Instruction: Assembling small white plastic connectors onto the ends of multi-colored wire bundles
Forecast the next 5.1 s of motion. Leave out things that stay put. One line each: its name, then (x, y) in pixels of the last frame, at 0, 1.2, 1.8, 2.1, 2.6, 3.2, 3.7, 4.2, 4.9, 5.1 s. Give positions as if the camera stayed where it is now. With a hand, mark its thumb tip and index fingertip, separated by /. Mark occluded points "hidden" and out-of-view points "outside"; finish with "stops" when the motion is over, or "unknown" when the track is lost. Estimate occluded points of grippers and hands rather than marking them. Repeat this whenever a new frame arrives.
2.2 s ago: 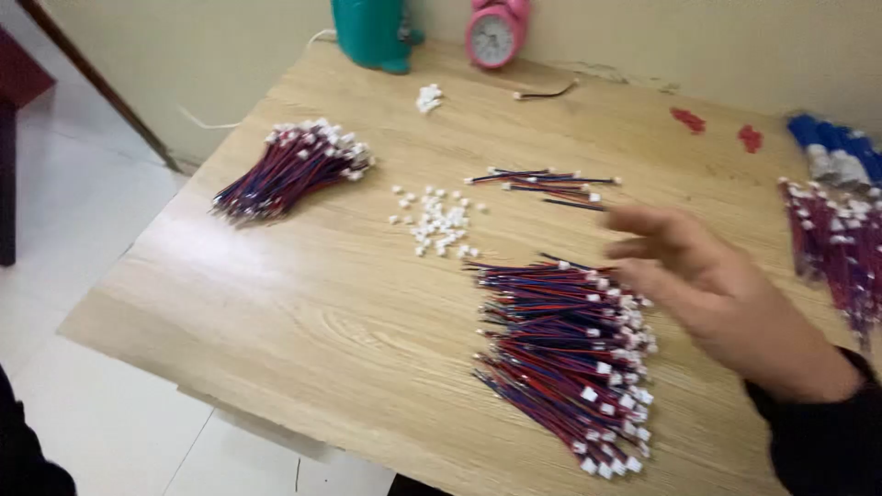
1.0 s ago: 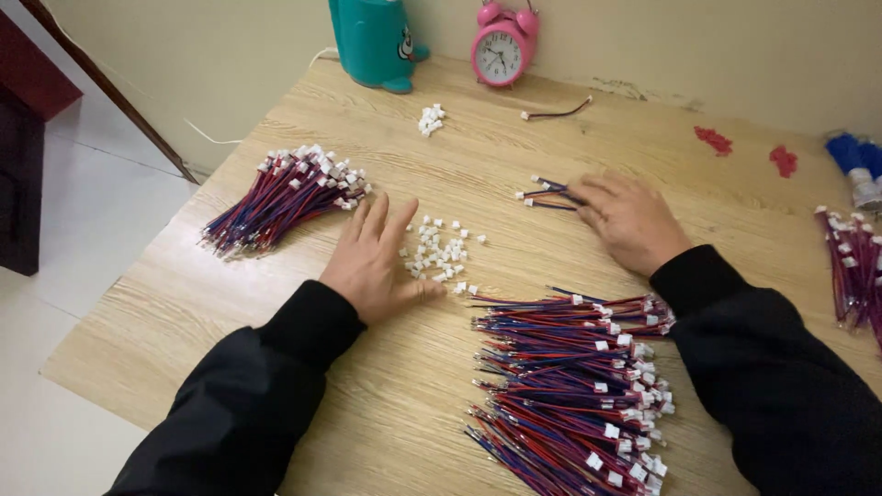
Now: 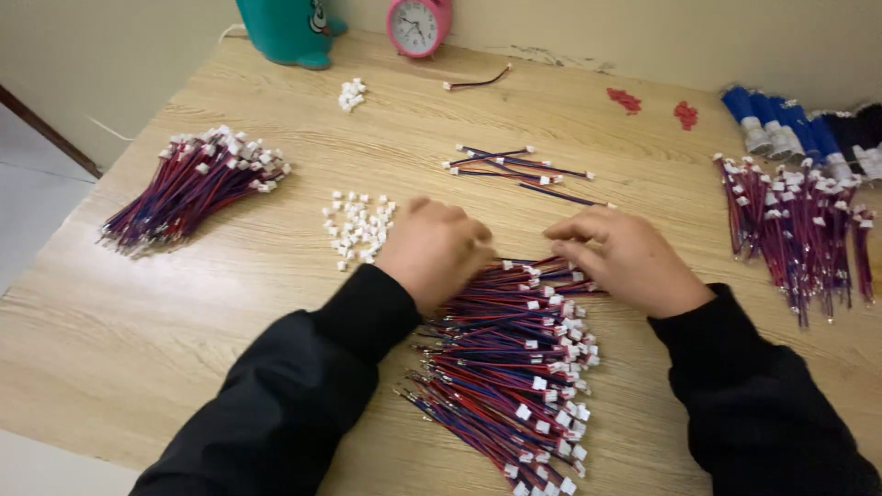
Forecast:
red and blue wire pair with white plug: (535, 262) (529, 241) (511, 243) (507, 241) (503, 234) (499, 236) (497, 227) (490, 238) (476, 233) (472, 226)
red and blue wire pair with white plug: (564, 196) (564, 196) (560, 198) (526, 208) (514, 188) hidden hidden hidden hidden hidden
small bunch of wires with plugs on both ends: (510, 165) (510, 165) (510, 165) (510, 165) (503, 164) (506, 160) (528, 163) stops
left hand: (483, 257)/(484, 239) (485, 246)/(483, 236) (484, 250)/(489, 245) (481, 245)/(487, 240) (476, 241)/(483, 238) (473, 242)/(478, 237) (476, 239)/(481, 232) (481, 241)/(486, 242) (460, 231)/(462, 231) (461, 225)/(464, 223)
right hand: (556, 249)/(545, 237) (584, 231)/(578, 225) (593, 213)/(598, 205) (562, 210)/(566, 206) (524, 152)/(521, 146) (518, 178)/(512, 163) (529, 217)/(512, 207) (501, 238)/(492, 238) (482, 227)/(476, 213) (477, 224)/(475, 231)

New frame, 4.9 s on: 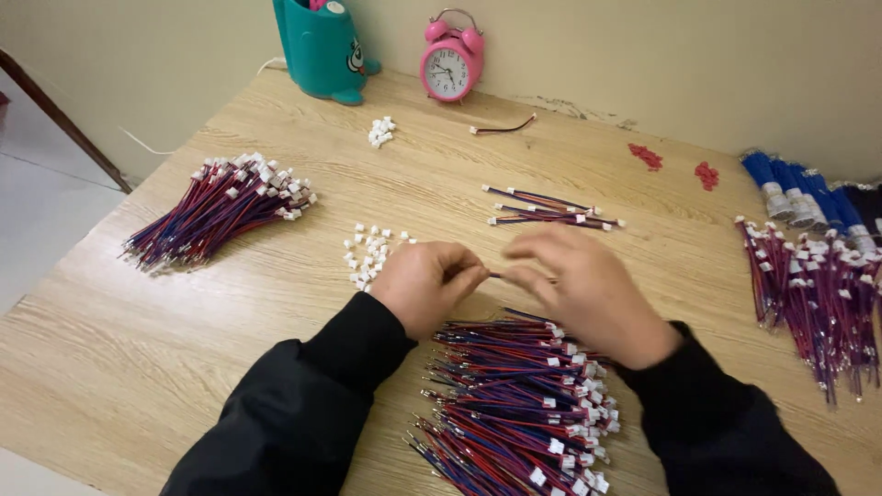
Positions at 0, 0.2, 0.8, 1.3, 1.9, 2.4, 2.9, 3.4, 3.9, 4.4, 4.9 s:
red and blue wire pair with white plug: (498, 276) (494, 268) (502, 258) (501, 256) (508, 260) (500, 263) (510, 265) (503, 274) stops
left hand: (481, 272)/(483, 271) (482, 266)/(485, 264) (484, 263)/(487, 260) (486, 257)/(487, 255) (484, 257)/(487, 256) (487, 261)/(488, 257) (382, 222)/(382, 214) (434, 253)/(430, 243) (477, 255)/(476, 248) (487, 273)/(488, 262) (474, 264)/(479, 254)
right hand: (506, 271)/(500, 257) (500, 267)/(497, 273) (506, 252)/(501, 260) (508, 253)/(504, 256) (514, 247)/(505, 252) (501, 259)/(493, 265) (506, 259)/(502, 273) (502, 270)/(498, 269) (510, 270)/(505, 270) stops

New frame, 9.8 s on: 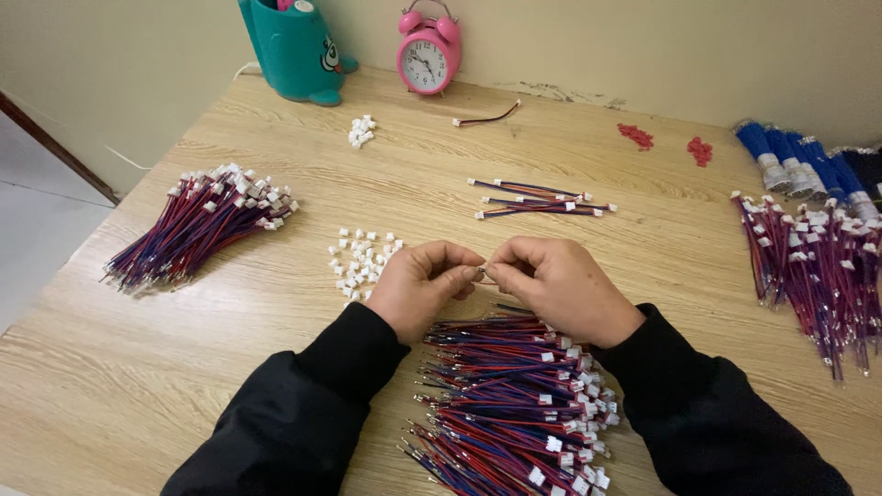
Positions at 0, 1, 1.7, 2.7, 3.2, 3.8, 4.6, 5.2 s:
red and blue wire pair with white plug: (492, 276) (490, 270) (492, 272) (486, 250) stops
small white plastic connector: (480, 271) (479, 263) (479, 266) (470, 251) stops
left hand: (475, 272)/(479, 260) (473, 264)/(478, 253) (473, 266)/(477, 255) (463, 252)/(465, 242) stops
right hand: (492, 268)/(489, 274) (495, 262)/(487, 268) (491, 265)/(483, 267) (487, 254)/(483, 254) (488, 259)/(486, 263) (488, 258)/(489, 262) (482, 256)/(485, 266) (486, 255)/(488, 258)

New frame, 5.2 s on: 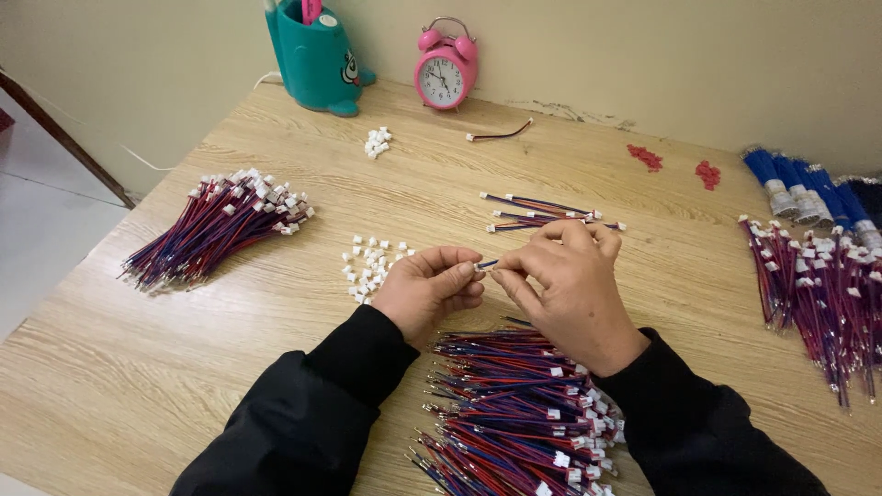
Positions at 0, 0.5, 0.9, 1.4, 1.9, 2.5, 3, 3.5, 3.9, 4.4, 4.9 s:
red and blue wire pair with white plug: (495, 263) (495, 266) (494, 267) (492, 270) (493, 262) (537, 251) stops
red and blue wire pair with white plug: hidden hidden hidden hidden hidden (552, 324) (581, 293) (530, 310) (533, 311) (535, 283) (502, 294)
small white plastic connector: (478, 267) (479, 270) (480, 270) (479, 271) (482, 261) (506, 258) (494, 261) stops
left hand: (472, 267)/(478, 259) (474, 269)/(479, 261) (474, 270)/(479, 261) (474, 270)/(479, 262) (475, 263)/(478, 253) (495, 289)/(512, 266) (519, 351)/(515, 345) (530, 323)/(535, 292) (520, 313)/(529, 306) (476, 290)/(481, 290) (490, 293)/(495, 289)
right hand: (500, 268)/(501, 272) (498, 269)/(502, 277) (501, 269)/(503, 278) (496, 271)/(499, 279) (499, 264)/(501, 264) (588, 331)/(593, 325) (629, 305)/(628, 304) (563, 307)/(555, 292) (547, 311)/(535, 284) (596, 277)/(586, 251) (510, 288)/(503, 288)

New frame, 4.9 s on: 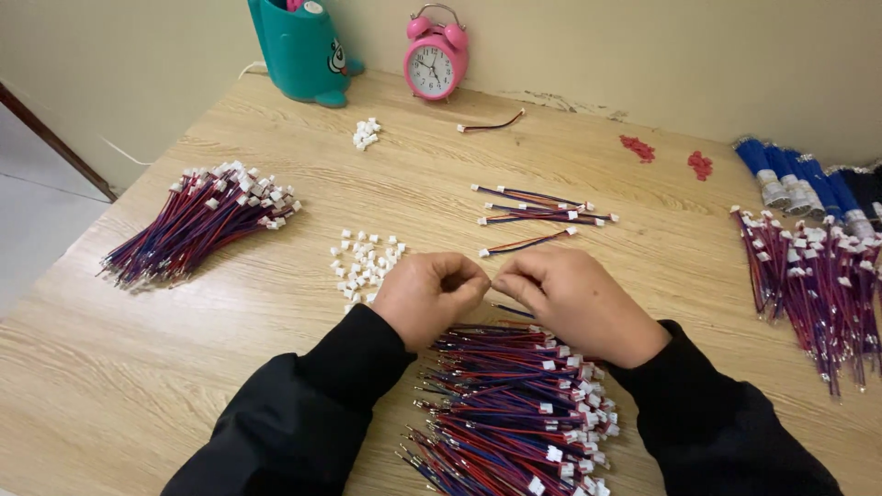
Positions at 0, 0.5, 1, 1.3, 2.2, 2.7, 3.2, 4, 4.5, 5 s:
red and blue wire pair with white plug: (493, 285) (496, 270) (497, 265) (497, 261) (499, 259) (497, 261) (498, 271) (498, 277) (494, 281) (494, 284)
left hand: (481, 285)/(486, 281) (479, 268)/(482, 265) (475, 261)/(480, 261) (476, 258)/(483, 260) (480, 257)/(483, 262) (486, 257)/(482, 259) (481, 260)/(484, 256) (383, 218)/(381, 216) (415, 277)/(410, 264) (471, 264)/(470, 260)
right hand: (501, 279)/(494, 280) (508, 262)/(506, 277) (508, 260)/(504, 271) (508, 259)/(503, 267) (508, 261)/(501, 259) (506, 261)/(500, 262) (500, 264)/(488, 261) (500, 275)/(504, 287) (499, 279)/(494, 280) (496, 283)/(495, 281)

